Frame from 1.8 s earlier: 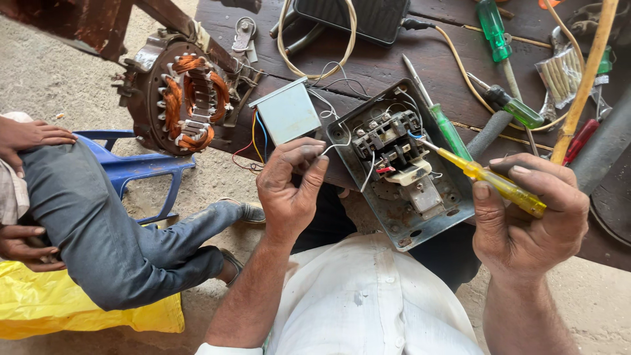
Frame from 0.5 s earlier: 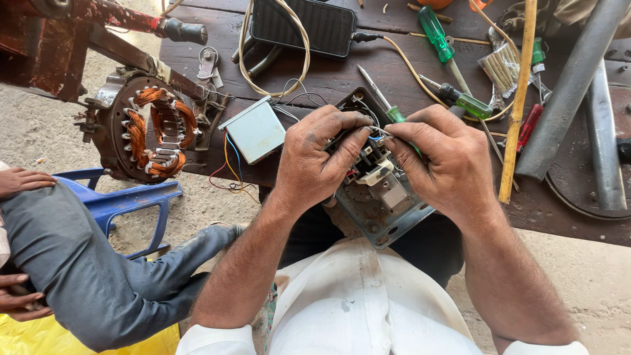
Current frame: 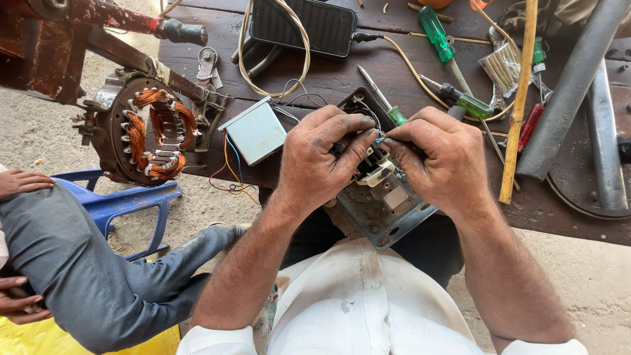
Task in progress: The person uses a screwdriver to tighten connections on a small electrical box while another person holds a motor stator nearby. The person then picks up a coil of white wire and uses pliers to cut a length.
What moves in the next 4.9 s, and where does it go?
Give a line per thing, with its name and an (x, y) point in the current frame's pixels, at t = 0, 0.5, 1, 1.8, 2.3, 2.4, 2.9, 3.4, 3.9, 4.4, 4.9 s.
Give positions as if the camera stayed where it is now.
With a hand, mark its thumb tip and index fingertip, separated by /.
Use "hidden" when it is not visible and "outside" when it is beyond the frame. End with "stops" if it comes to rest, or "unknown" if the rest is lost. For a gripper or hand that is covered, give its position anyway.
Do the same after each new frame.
yellow tester screwdriver: hidden (469, 164) (414, 154) (430, 170) (416, 166) (416, 166) (437, 166) (443, 166) (439, 169) (439, 169) (428, 161)
left hand: (374, 139)/(371, 125) (372, 136)/(370, 126) (368, 134)/(362, 127) (350, 114)/(351, 105) (371, 119)/(372, 114) (370, 119)/(371, 116) (372, 148)/(375, 140) (365, 159)/(369, 153) (374, 147)/(376, 143) (371, 142)/(368, 134) (371, 133)/(370, 129)
right hand: (381, 143)/(390, 136) (501, 137)/(476, 125) (485, 153)/(482, 135) (435, 165)/(451, 165) (428, 188)/(437, 175) (427, 187)/(435, 175) (442, 170)/(445, 159) (447, 169)/(449, 161) (438, 177)/(444, 163) (438, 178)/(442, 165) (429, 177)/(443, 163)

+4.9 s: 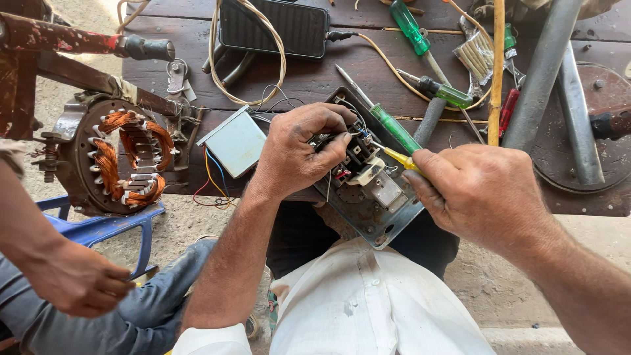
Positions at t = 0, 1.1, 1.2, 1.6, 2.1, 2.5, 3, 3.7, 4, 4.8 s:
yellow tester screwdriver: (405, 161) (395, 154) (394, 155) (390, 152) (396, 150) (395, 154) (397, 155) (402, 152) (399, 153) (389, 148)
right hand: (408, 177)/(420, 162) (404, 167)/(415, 151) (413, 163)/(413, 146) (422, 165)/(409, 148) (420, 172)/(419, 151) (417, 174)/(416, 155) (417, 176)/(418, 156) (417, 170)/(422, 142) (417, 167)/(425, 149) (417, 164)/(430, 152)

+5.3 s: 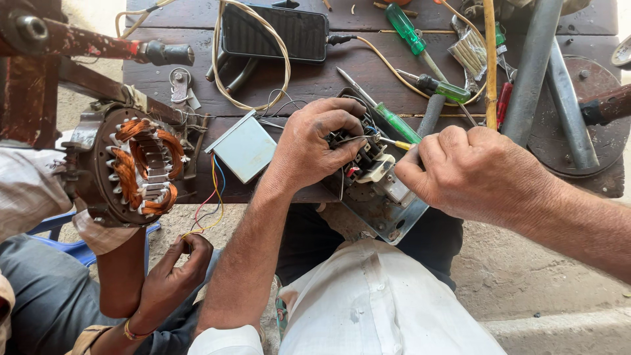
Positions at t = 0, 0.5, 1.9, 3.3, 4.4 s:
yellow tester screwdriver: (403, 146) (395, 145) (423, 163) (424, 178) (398, 158)
short white wire: (355, 139) (358, 139) (351, 151) stops
left hand: (361, 146)/(357, 135) (363, 147)/(359, 132) (326, 154)/(350, 127) (312, 171)/(329, 151) (347, 200)/(330, 172)
right hand: (429, 153)/(437, 158) (420, 162)/(427, 150) (424, 175)/(426, 157) (423, 189)/(425, 167) (410, 183)/(408, 170)

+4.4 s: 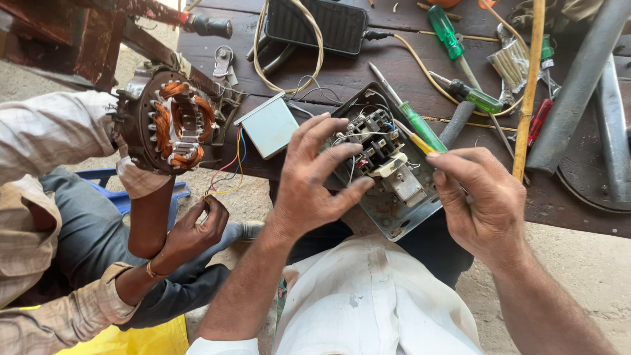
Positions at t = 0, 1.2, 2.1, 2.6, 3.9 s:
yellow tester screwdriver: (424, 147) (500, 137) (473, 154) stops
orange oil can: (445, 3) (445, 3) (445, 3) (445, 3) outside
left hand: (368, 183)/(355, 153) (310, 170)/(305, 161) (307, 100)/(301, 86) (425, 48)/(423, 17) (404, 34)/outside
right hand: (432, 174)/(432, 160) (488, 157)/(489, 143) (469, 172)/(479, 150) stops

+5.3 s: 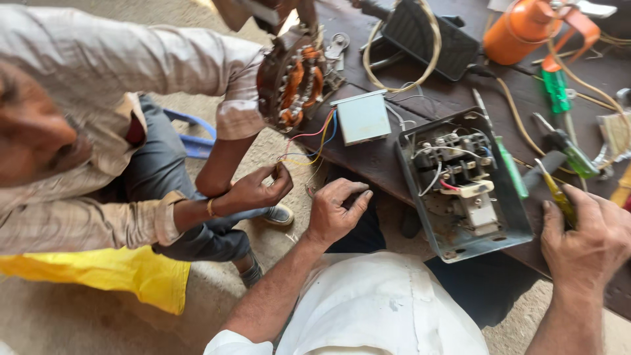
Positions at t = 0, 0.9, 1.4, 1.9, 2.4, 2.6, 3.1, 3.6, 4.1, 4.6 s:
yellow tester screwdriver: (557, 193) (557, 188) (564, 189) (564, 189) (564, 189) (556, 184) (489, 201) (475, 190) (475, 189) (480, 192)
short white wire: (434, 179) (434, 179) (432, 178) (430, 177) (421, 170) (412, 166) stops
left hand: (368, 193)/(365, 188) (412, 195)/(405, 182) (412, 172)/(404, 165) (430, 195)/(433, 172) (426, 193)/(427, 188) (424, 191)/(424, 186) (425, 184)/(421, 177) (433, 191)/(427, 182) stops
right hand: (558, 218)/(568, 206) (549, 207)/(566, 204) (463, 211)/(484, 199) (437, 202)/(443, 186) (547, 198)/(565, 190) (539, 206)/(561, 198) (477, 222)/(494, 215) (461, 224)/(474, 219) (462, 217)/(472, 208) (467, 214)/(477, 203)

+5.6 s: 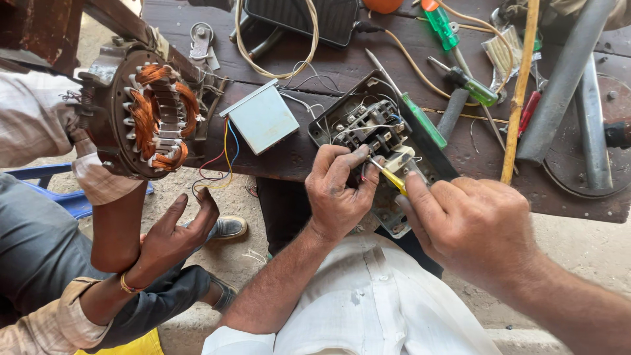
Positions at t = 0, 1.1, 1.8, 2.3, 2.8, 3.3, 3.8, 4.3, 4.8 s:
yellow tester screwdriver: (395, 180) (486, 169) hidden hidden hidden (485, 188) stops
large green-handled flat screwdriver: (406, 99) (406, 99) (406, 99) (406, 102) (428, 86) (467, 78) (452, 207) (445, 217) (447, 213)
left hand: (377, 163)/(365, 151) (380, 181)/(375, 172) (375, 174)/(350, 163) (378, 175)/(375, 172) (380, 178)/(377, 171) (377, 173)/(361, 150) (382, 166)/(360, 142) (381, 172)/(367, 151) (382, 169)/(368, 151)
right hand: (409, 208)/(412, 182) (470, 160)/(480, 146) (436, 131)/(436, 110) (418, 120)/(422, 95) (440, 100)/(445, 77) (470, 106)/(478, 83) (466, 242)/(475, 208) (467, 254)/(462, 226) (469, 256)/(469, 223)

